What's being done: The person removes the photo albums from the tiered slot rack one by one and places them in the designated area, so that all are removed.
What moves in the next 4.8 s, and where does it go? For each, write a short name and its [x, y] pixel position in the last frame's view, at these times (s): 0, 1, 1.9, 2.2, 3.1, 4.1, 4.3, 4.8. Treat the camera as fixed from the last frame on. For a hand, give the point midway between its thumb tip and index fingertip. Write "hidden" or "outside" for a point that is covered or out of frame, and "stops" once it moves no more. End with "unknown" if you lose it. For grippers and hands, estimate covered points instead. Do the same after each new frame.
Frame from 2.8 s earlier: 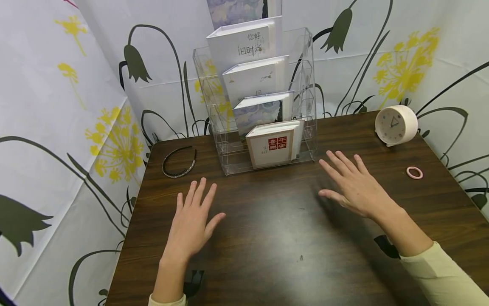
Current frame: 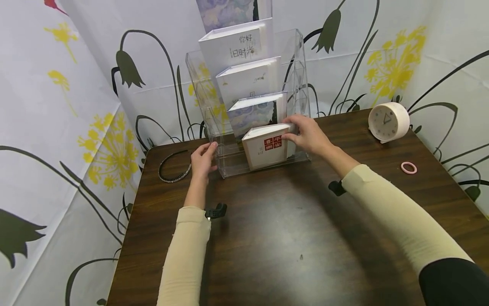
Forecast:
cream photo album with red Chinese characters: [269, 146] [304, 137] [348, 150] [345, 153] [344, 157] [346, 157] stops
right hand: [272, 133] [314, 120] [354, 129] [356, 134] [357, 144] [357, 147] [356, 147] [355, 135]

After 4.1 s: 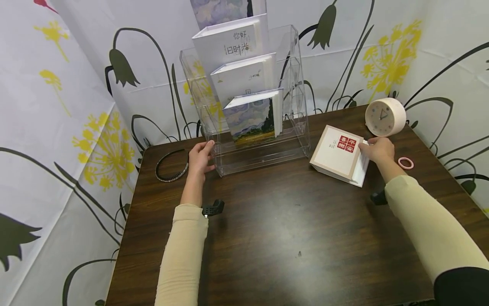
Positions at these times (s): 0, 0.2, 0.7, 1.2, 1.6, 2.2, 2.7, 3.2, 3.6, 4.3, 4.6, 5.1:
small photo album with landscape painting cover: [254, 117] [254, 117] [254, 117] [254, 117] [254, 117] [254, 118] [254, 119] [252, 119] [260, 110] [306, 140] [328, 182] [347, 217]
right hand: [353, 143] [353, 144] [352, 132] [322, 108] [279, 105] [261, 104] [262, 110] [260, 108] [268, 96] [315, 122] [332, 158] [346, 195]

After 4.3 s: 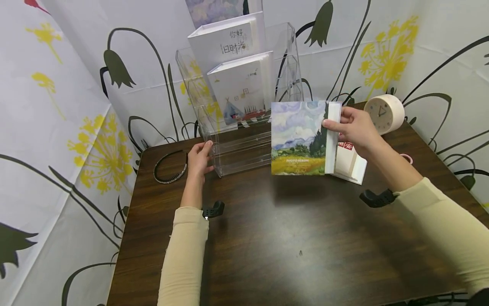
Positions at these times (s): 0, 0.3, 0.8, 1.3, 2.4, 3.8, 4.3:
small photo album with landscape painting cover: [305, 139] [328, 181] [346, 215] stops
right hand: [313, 120] [331, 157] [345, 193] [348, 195] [353, 196] [331, 161] [285, 111]

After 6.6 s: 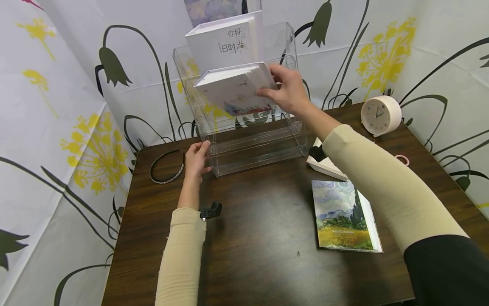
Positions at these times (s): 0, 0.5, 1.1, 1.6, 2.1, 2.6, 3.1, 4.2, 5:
white photo album with tent illustration: [238, 89] [255, 91] [274, 159] [272, 191] [270, 197] stops
right hand: [249, 86] [267, 87] [277, 146] [271, 174] [269, 181] [273, 180] [275, 182] [285, 137] [289, 115]

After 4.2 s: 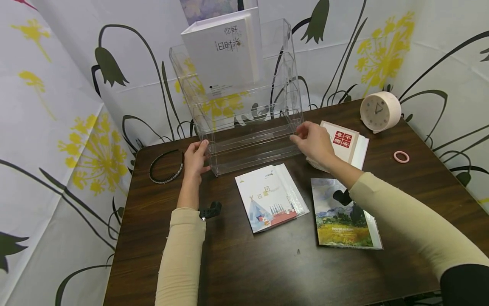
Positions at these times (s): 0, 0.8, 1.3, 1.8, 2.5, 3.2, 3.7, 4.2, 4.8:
left hand: [197, 142] [197, 141] [197, 142] [197, 142] [170, 80] [200, 61] [202, 59] [200, 58] [198, 56]
right hand: [284, 136] [287, 113] [286, 117] stops

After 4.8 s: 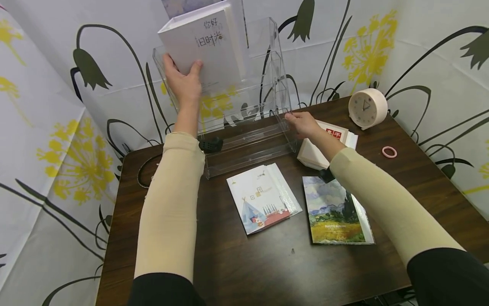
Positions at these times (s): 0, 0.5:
white photo album with black Chinese lettering: [203, 47] [198, 32]
left hand: [182, 56] [176, 41]

